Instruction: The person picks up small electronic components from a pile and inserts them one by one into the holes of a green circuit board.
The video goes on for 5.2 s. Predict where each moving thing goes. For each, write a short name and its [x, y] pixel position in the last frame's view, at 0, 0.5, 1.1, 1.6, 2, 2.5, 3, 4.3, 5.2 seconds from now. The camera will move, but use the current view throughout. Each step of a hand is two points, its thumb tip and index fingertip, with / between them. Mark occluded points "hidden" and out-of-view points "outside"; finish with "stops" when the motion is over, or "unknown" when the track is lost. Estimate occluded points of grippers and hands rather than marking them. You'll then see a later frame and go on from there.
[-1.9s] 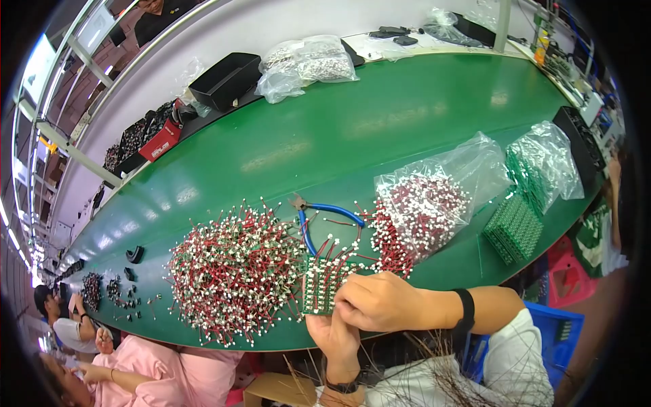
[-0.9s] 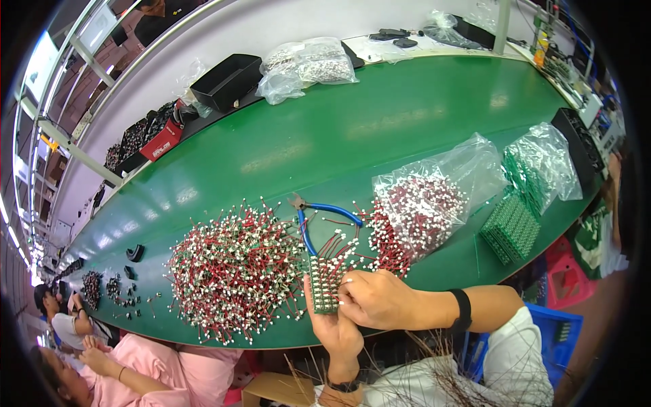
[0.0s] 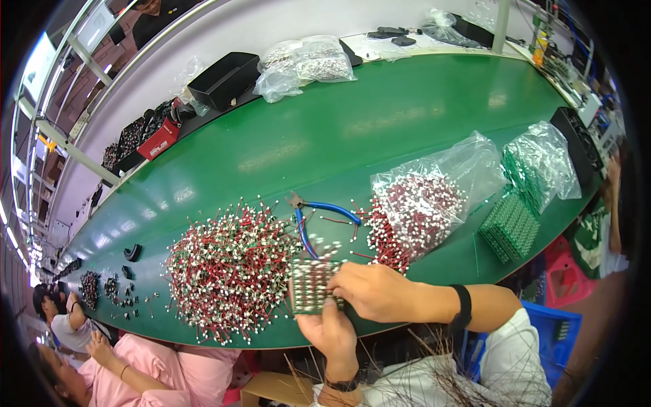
green circuit board: [315, 287] [313, 287] [325, 284] [331, 283] [333, 283] [309, 289] [303, 290] [302, 290] [298, 293]
small bunch of red wires with white connectors: hidden hidden hidden hidden hidden hidden hidden [356, 220] [338, 267]
left hand: [330, 300]/[305, 280] [329, 300]/[298, 282] [341, 301]/[301, 280] [350, 300]/[314, 279] [347, 297]/[317, 278] [326, 301]/[281, 282] [318, 305]/[277, 281] [316, 306]/[276, 284] [310, 306]/[271, 287]
right hand: [341, 291]/[340, 285] [345, 300]/[338, 294] [340, 325]/[335, 318] [341, 307]/[344, 300] [349, 300]/[351, 296] [358, 260]/[356, 248] [377, 272]/[376, 256] [357, 222]/[357, 214] [350, 274]/[339, 264]

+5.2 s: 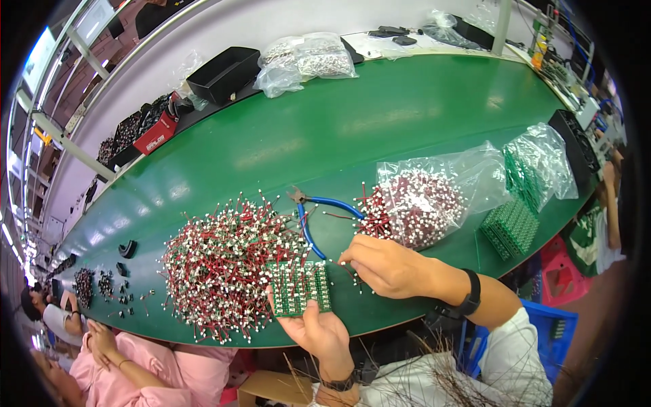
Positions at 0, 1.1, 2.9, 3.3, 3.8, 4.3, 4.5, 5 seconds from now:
green circuit board: [301, 289] [316, 282] [327, 280] [326, 282] [327, 281] [325, 282] [326, 282] [310, 284]
small bunch of red wires with white connectors: [343, 263] [332, 314] [348, 295] [347, 288] [348, 286] [344, 294] [348, 290] [359, 290]
left hand: [314, 303]/[273, 283] [329, 297]/[286, 279] [351, 296]/[306, 280] [349, 298]/[311, 281] [354, 296]/[310, 280] [349, 299]/[313, 282] [350, 297]/[313, 282] [323, 298]/[282, 282]
right hand: [354, 269]/[344, 260] [340, 318]/[335, 308] [341, 312]/[338, 303] [344, 309]/[351, 308] [345, 308]/[351, 307] [343, 314]/[355, 312] [345, 307]/[343, 302] [353, 301]/[334, 281]

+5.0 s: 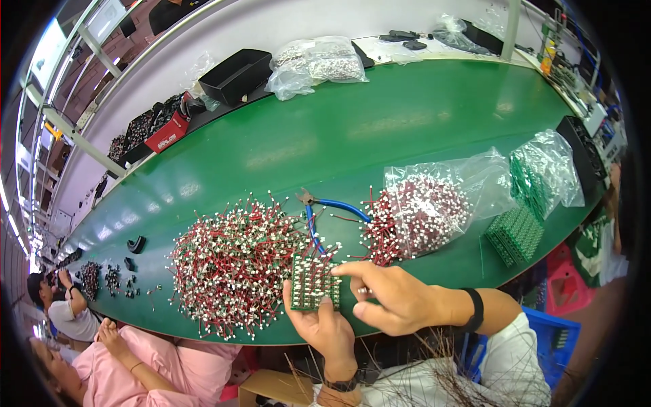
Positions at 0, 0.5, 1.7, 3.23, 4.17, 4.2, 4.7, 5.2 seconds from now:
green circuit board: [315, 284] [317, 284] [331, 279] [319, 283] [323, 282] stops
small bunch of red wires with white connectors: [363, 291] [355, 283] [352, 284] [339, 287] [342, 307] [342, 307] [347, 307] [345, 291]
left hand: [328, 298]/[288, 281] [330, 299]/[289, 280] [348, 297]/[314, 279] [332, 301]/[293, 280] [334, 299]/[297, 281] [334, 299]/[297, 282] [335, 297]/[298, 280] [340, 297]/[304, 280]
right hand: [357, 301]/[339, 281] [355, 289]/[342, 276] [349, 307]/[350, 300] [353, 295]/[343, 286] [347, 313]/[346, 303] [346, 314]/[346, 304] [345, 311]/[346, 304] [343, 311]/[336, 301]

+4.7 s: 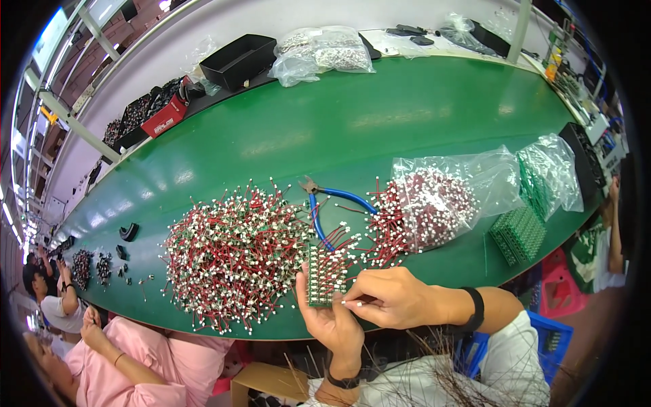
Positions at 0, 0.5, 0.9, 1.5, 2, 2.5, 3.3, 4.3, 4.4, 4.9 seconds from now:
small bunch of red wires with white connectors: [352, 302] [350, 286] [357, 284] [359, 285] [359, 286] [360, 285] [348, 289] [353, 284] stops
left hand: [338, 291]/[299, 273] [343, 292]/[305, 273] [352, 293]/[311, 272] [357, 292]/[314, 270] [352, 292]/[312, 272] [353, 292]/[320, 269] [338, 289]/[312, 268] [354, 289]/[326, 274] [353, 289]/[327, 276] [359, 290]/[314, 271]
right hand: [350, 307]/[351, 299] [347, 307]/[341, 296] [350, 307]/[348, 298] [358, 308]/[352, 297] [356, 302]/[355, 296] [353, 304]/[347, 295] [354, 298]/[351, 288] stops

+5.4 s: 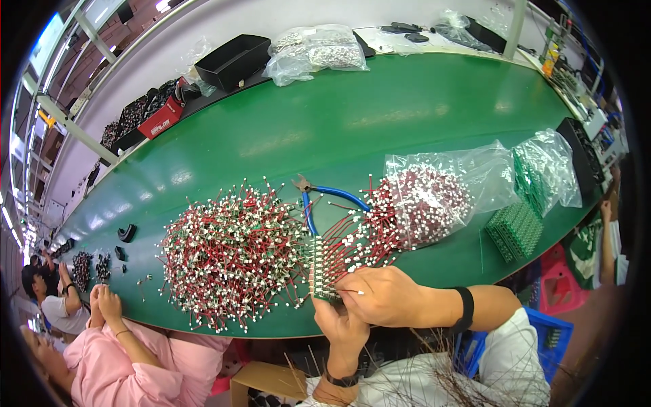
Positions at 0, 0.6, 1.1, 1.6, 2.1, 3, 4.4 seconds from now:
green circuit board: [322, 268] [322, 267] [329, 266] [302, 272] [305, 272] [322, 266] [294, 275]
small bunch of red wires with white connectors: [351, 291] [351, 292] [357, 289] [349, 271] [342, 288] [352, 287] hidden
left hand: [354, 289]/[331, 273] [349, 291]/[333, 275] [351, 291]/[337, 272] [327, 289]/[301, 269] [331, 286]/[305, 271] [352, 286]/[324, 268] [319, 296]/[290, 269]
right hand: [347, 298]/[345, 290] [350, 295]/[352, 286] [350, 292]/[348, 283] [352, 281]/[337, 263] [349, 290]/[347, 285] [344, 299]/[343, 289] [363, 256]/[360, 251]

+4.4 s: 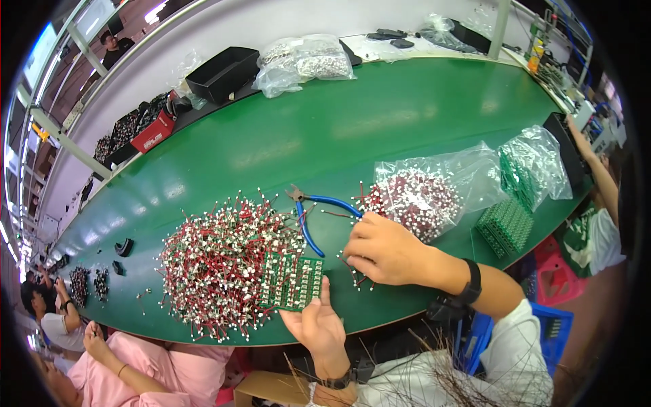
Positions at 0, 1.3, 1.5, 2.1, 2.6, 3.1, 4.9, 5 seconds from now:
green circuit board: [292, 282] [313, 285] [316, 287] [320, 287] [321, 286] [322, 291] [306, 292] [308, 291]
left hand: [316, 301]/[287, 276] [322, 293]/[302, 269] [326, 292]/[307, 270] [331, 293]/[310, 277] [335, 290]/[310, 279] [340, 291]/[311, 283] [315, 296]/[296, 272] [318, 296]/[298, 272]
right hand: [357, 260]/[355, 256] [352, 264]/[349, 258] [349, 271]/[350, 262] [352, 273]/[357, 264] [355, 277]/[358, 268] [359, 275]/[359, 268] [347, 278]/[344, 269] [347, 278]/[344, 270]

